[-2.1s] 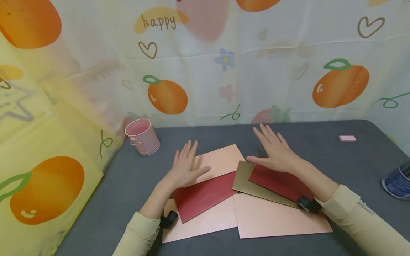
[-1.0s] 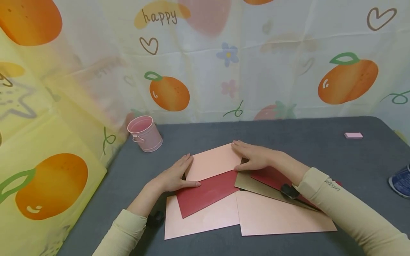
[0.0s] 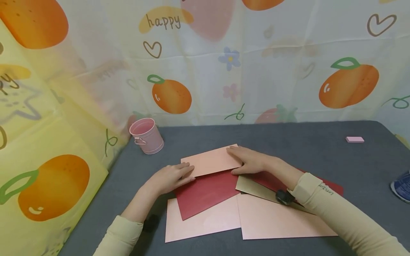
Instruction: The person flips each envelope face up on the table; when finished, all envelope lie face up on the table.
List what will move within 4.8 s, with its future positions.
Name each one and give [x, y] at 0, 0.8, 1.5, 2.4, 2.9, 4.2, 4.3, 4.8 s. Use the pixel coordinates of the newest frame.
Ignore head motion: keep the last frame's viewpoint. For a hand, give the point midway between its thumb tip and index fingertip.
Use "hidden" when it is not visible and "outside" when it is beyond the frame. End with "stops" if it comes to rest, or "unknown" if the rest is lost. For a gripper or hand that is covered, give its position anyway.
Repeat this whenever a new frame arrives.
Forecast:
pink envelope: [211, 161] [202, 154] [205, 151] [205, 141] [206, 136] [210, 136] stops
left hand: [190, 174] [176, 161] [175, 155] [174, 150] [175, 142] [182, 143] [183, 144] [185, 146]
right hand: [225, 160] [221, 150] [228, 147] [230, 147] [229, 140] [232, 137] stops

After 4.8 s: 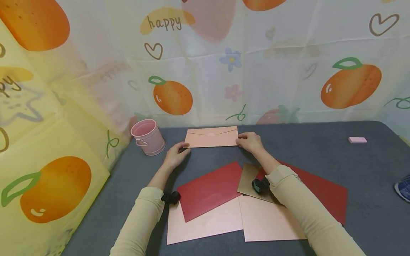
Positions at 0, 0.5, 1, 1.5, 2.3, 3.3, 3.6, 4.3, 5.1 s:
red envelope: [209, 191] [209, 191] [209, 191] [211, 190] [208, 190] [200, 184] [196, 180] [201, 174] [200, 173]
left hand: [186, 147] [186, 150] [192, 168] [191, 200] [187, 204] [167, 200] [160, 192] [166, 172] [168, 181]
right hand: [234, 138] [233, 139] [227, 155] [230, 182] unknown

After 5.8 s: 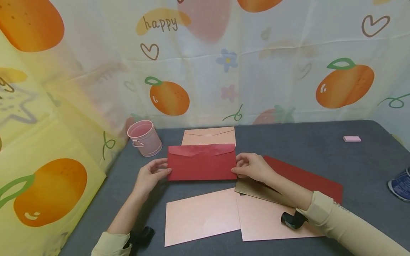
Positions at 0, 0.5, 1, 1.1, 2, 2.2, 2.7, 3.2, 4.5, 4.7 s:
left hand: [166, 164] [169, 161] [170, 164] [171, 164] [172, 167] [172, 167] [173, 167] [173, 168] [200, 200] [202, 211]
right hand: [229, 167] [230, 161] [231, 161] [231, 161] [229, 163] [229, 163] [229, 163] [229, 164] [221, 187] [221, 201]

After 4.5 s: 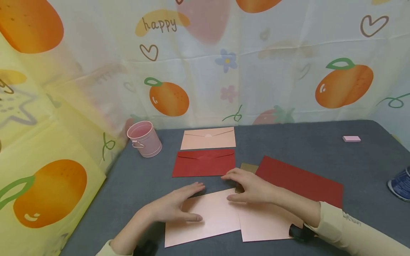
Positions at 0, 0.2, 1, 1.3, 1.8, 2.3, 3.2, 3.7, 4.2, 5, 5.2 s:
pink envelope: [202, 216] [202, 216] [200, 212] [195, 210] [192, 205] [194, 191] [195, 183] [194, 183] [193, 189] [193, 195] [193, 197]
left hand: [200, 200] [202, 212] [194, 213] [189, 212] [184, 211] [173, 195] [157, 176] [155, 169] [155, 169] [157, 176] [158, 178]
right hand: [221, 188] [221, 202] [215, 209] [211, 209] [212, 208] [215, 192] [220, 179] [220, 177] [219, 174] [219, 180] [219, 182]

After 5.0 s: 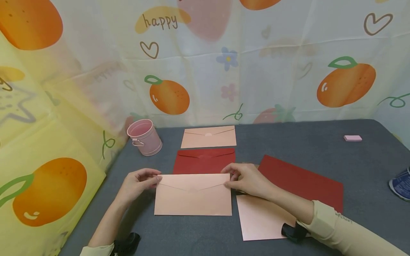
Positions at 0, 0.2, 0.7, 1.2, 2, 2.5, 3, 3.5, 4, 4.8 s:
left hand: [158, 175] [159, 177] [160, 182] [163, 182] [164, 182] [170, 179] [208, 189] [241, 192] [257, 185] [253, 179]
right hand: [220, 179] [220, 181] [221, 183] [222, 183] [222, 183] [228, 179] [260, 177] [298, 189] [314, 195] [317, 194]

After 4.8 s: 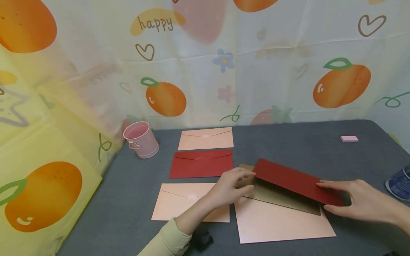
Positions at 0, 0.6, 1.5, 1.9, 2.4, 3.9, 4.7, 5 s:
dark red envelope: [296, 182] [286, 173] [281, 175] [278, 172] [272, 156] [268, 135] stops
left hand: [250, 181] [243, 167] [236, 174] [234, 178] [233, 161] [230, 138] stops
right hand: [314, 195] [314, 182] [307, 175] [303, 183] [302, 164] [294, 137] stops

